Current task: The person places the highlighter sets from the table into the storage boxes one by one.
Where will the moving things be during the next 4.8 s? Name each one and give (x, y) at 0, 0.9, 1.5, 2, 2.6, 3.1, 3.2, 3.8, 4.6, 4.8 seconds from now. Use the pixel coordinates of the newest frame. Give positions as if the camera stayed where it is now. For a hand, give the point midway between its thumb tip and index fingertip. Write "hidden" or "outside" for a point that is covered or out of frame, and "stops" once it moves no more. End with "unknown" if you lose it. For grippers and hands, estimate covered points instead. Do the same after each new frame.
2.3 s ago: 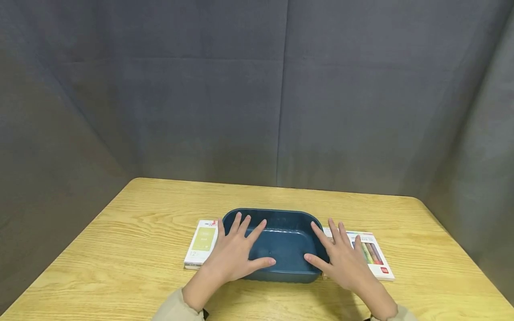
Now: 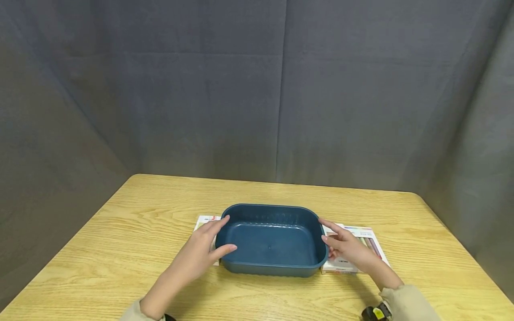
left hand: (236, 228) (216, 230) (209, 231) (203, 230) (200, 234) (202, 235) (202, 235) (203, 231) (200, 230) (199, 229)

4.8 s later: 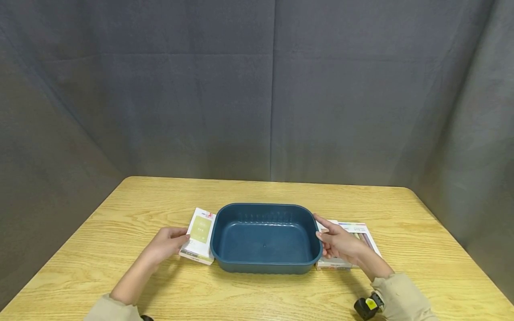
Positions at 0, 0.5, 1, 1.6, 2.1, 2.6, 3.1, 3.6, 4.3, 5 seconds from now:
white highlighter box with green label: (198, 235) (199, 235) (200, 235) (198, 228) (194, 222) (192, 212) (198, 209) (206, 210) (219, 214) (228, 222)
left hand: (194, 229) (196, 230) (196, 231) (193, 226) (189, 221) (186, 212) (191, 208) (198, 208) (212, 212) (222, 218)

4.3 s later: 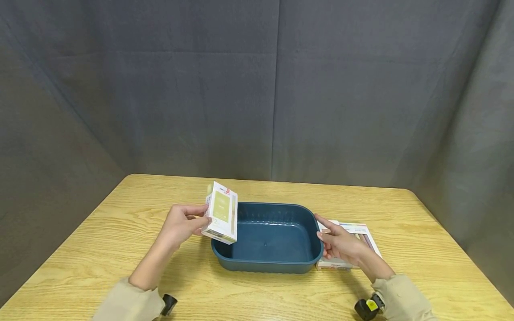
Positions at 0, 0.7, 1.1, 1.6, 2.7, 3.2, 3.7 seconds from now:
white highlighter box with green label: (221, 212) (229, 220) (232, 225) (236, 228) (242, 232) (241, 232) (242, 238)
left hand: (213, 210) (224, 217) (228, 220) (233, 224) (238, 226) (233, 227) (237, 222)

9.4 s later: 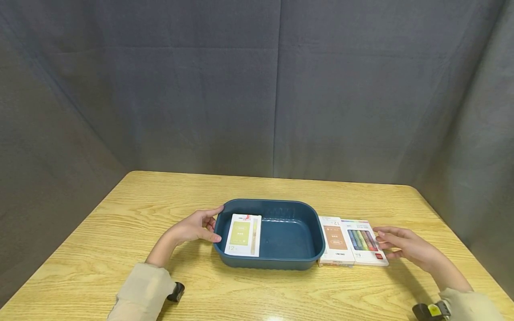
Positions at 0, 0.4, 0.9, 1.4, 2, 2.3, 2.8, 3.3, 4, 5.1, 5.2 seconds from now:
white windowed box of multicolor highlighters: (365, 243) (365, 243) (365, 243) (364, 242) (365, 240) (365, 237) (365, 237) (365, 237) (369, 234) (368, 221) (368, 221)

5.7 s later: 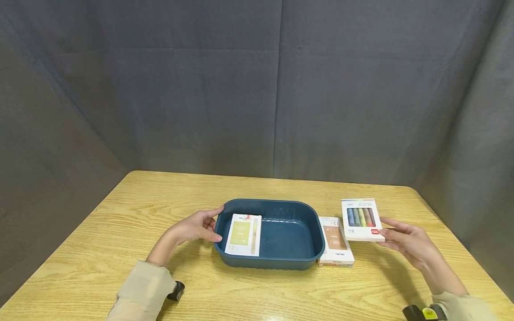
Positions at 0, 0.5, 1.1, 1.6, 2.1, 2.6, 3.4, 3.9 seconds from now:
white windowed box of multicolor highlighters: (362, 219) (354, 218) (346, 219) (342, 221) (343, 219) (336, 218) (324, 224) (319, 226)
right hand: (375, 222) (368, 222) (359, 223) (355, 223) (355, 222) (350, 222) (338, 224) (331, 227)

